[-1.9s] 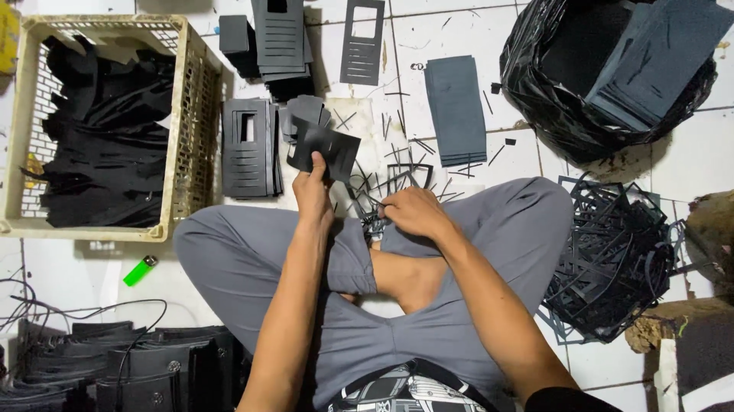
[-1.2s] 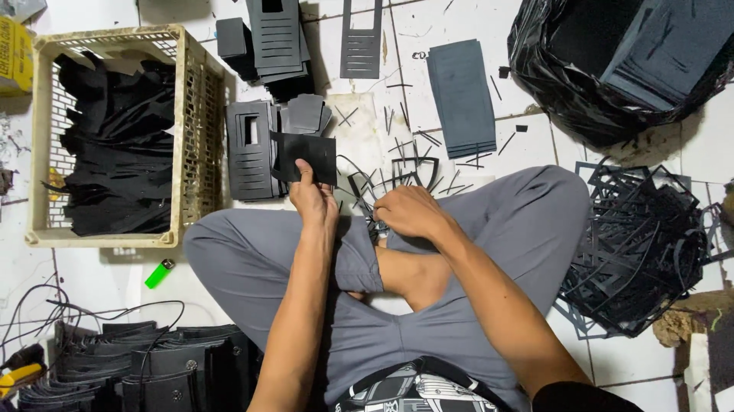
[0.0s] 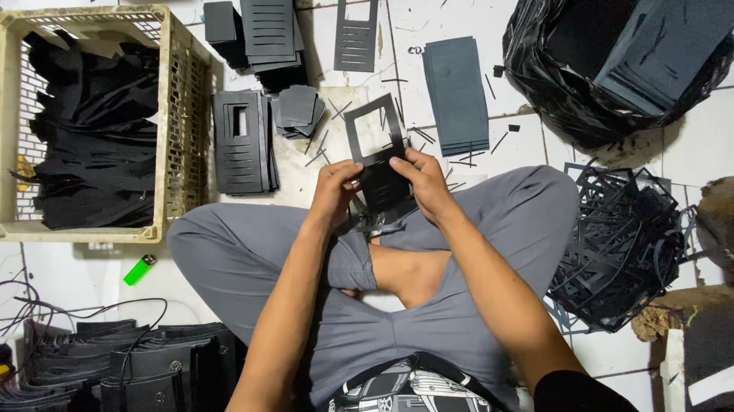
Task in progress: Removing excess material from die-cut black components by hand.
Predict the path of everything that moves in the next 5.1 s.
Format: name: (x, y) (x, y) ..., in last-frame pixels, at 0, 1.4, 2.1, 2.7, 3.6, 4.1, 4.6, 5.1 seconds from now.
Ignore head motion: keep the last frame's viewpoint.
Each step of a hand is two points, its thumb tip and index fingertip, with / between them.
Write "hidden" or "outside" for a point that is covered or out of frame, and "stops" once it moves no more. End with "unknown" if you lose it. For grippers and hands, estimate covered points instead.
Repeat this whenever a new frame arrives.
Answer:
black slotted panel with window: (380, 160) (370, 178) (371, 164) (369, 170) (369, 177) (374, 169) (371, 174) (370, 163)
left hand: (357, 167)/(363, 169) (359, 163)/(366, 173) (356, 167)/(361, 175) (368, 169)/(364, 169) (362, 164)/(362, 167) (372, 165)/(367, 167) (365, 168)/(366, 173) (368, 162)/(363, 168)
right hand: (392, 161)/(388, 161) (375, 181)/(375, 177) (397, 154)/(395, 151) (371, 174)/(374, 175) (369, 177)/(372, 181) (374, 178)/(381, 180) (369, 182)/(375, 184) (373, 174)/(377, 177)

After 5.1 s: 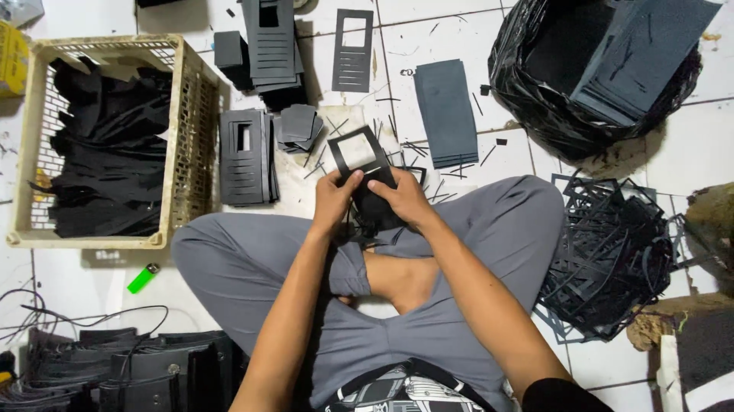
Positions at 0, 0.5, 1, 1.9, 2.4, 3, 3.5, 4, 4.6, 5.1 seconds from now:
black slotted panel with window: (366, 174) (378, 192) (371, 174) (376, 184) (368, 188) (376, 179) (374, 173) (375, 178) (379, 175) (376, 168)
left hand: (364, 173)/(359, 179) (370, 178)/(368, 180) (373, 173)/(370, 178) (370, 173)/(369, 171) (347, 166)/(350, 170) (372, 177)/(370, 175) (371, 177)/(371, 178) (366, 170)/(365, 165) (350, 162)/(352, 164) (376, 181)/(373, 174)
right hand: (369, 185)/(373, 188) (373, 188)/(376, 190) (375, 180)/(384, 189) (371, 181)/(372, 179) (373, 189)/(376, 189) (376, 183)/(378, 174) (376, 181)/(380, 182) (377, 179)/(377, 177) (392, 170)/(391, 170) (378, 182)/(379, 172)

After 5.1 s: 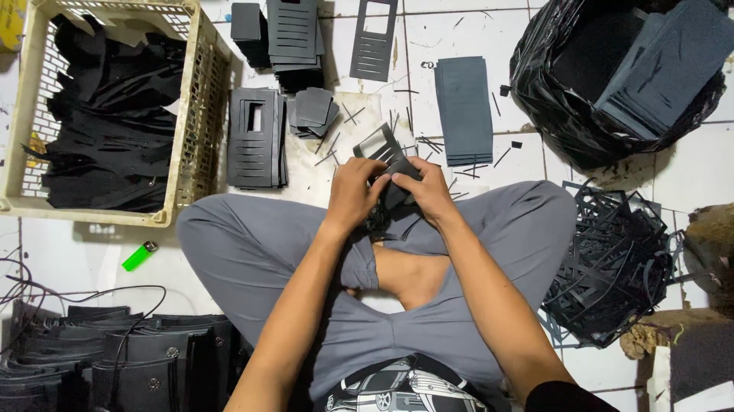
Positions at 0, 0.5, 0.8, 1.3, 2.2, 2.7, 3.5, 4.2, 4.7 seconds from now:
black slotted panel with window: (389, 164) (387, 165) (386, 164) (384, 157) (384, 162) (384, 163) (378, 161) (383, 150) (376, 160)
left hand: (389, 176)/(386, 169) (385, 173)/(385, 174) (386, 173)/(383, 173) (387, 169)/(382, 167) (384, 170)/(379, 168) (380, 167)/(380, 170) (367, 159)/(368, 160) (392, 172)/(388, 161) (350, 160)/(338, 144)
right hand: (391, 177)/(392, 167) (388, 177)/(391, 175) (390, 177)/(392, 173) (390, 174)/(388, 168) (384, 174)/(389, 166) (389, 176)/(390, 165) (377, 190)/(383, 195) (387, 172)/(390, 180) (381, 182)/(385, 178)

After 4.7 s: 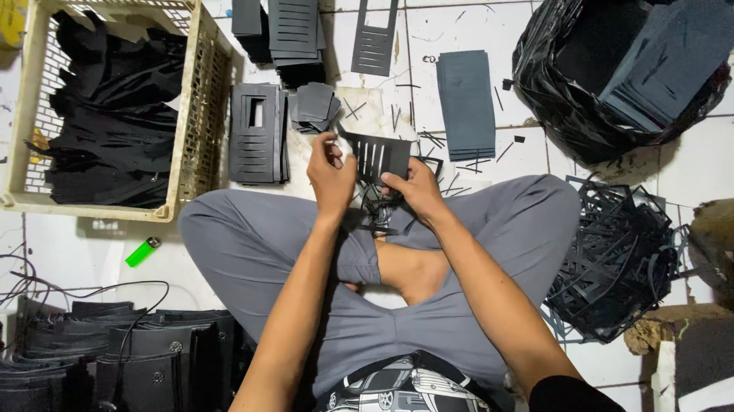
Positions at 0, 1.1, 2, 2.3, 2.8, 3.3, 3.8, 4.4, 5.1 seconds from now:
black slotted panel with window: (376, 156) (376, 155) (374, 154) (376, 148) (389, 146) (404, 140) (386, 142) (374, 146) (370, 145)
left hand: (350, 155)/(338, 139) (385, 169)/(383, 170) (377, 168)/(380, 170) (378, 164)/(377, 167) (389, 173)/(383, 165) (376, 177)/(372, 179) (388, 169)/(385, 165) (382, 164)/(383, 170) (377, 160)/(373, 164)
right hand: (381, 178)/(385, 174) (391, 173)/(392, 175) (388, 174)/(388, 173) (386, 173)/(382, 170) (402, 159)/(398, 155) (420, 149)/(415, 146) (391, 169)/(393, 159) (390, 167)/(391, 170) (389, 169)/(392, 175)

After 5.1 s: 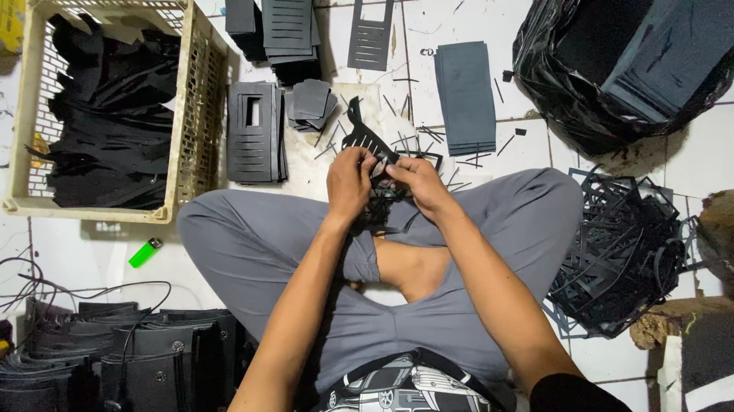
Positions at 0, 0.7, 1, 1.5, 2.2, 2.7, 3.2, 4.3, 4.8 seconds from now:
black slotted panel with window: (367, 143) (365, 143) (402, 137) (371, 161) (253, 117) (252, 134) stops
bunch of black scrap strips: (387, 195) (387, 195) (387, 195) (387, 195) (387, 195) (383, 179) (386, 180) (385, 185) (473, 176)
left hand: (374, 158)/(371, 162) (382, 166)/(382, 165) (369, 166)/(361, 188) (355, 157)/(343, 138) (234, 132)/(213, 107) (359, 197)/(353, 173) (349, 198)/(357, 169) (373, 187)/(368, 187) (437, 175)/(437, 166)
right hand: (386, 167)/(389, 174) (386, 174)/(389, 179) (416, 152)/(414, 150) (380, 187)/(380, 176) (309, 180)/(303, 173) (403, 181)/(404, 170) (395, 186)/(399, 161) (385, 190)/(378, 171) (455, 188)/(450, 149)

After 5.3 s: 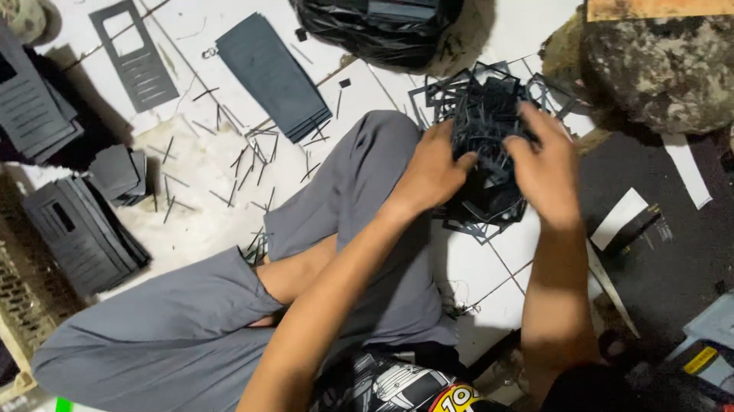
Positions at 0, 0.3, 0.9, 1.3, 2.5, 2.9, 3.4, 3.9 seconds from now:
left hand: (475, 156)/(459, 124) (409, 171)/(415, 152) (189, 224)/(189, 212) (195, 220)/(197, 210) (204, 220)/(206, 210) (204, 225)/(206, 214) (206, 224)/(207, 214) (203, 222)/(204, 208)
right hand: (510, 144)/(517, 106) (485, 164)/(488, 136) (270, 117)/(279, 99) (258, 131)/(290, 74) (262, 130)/(296, 79) (266, 126)/(297, 79) (277, 126)/(290, 80) (278, 110)/(276, 74)

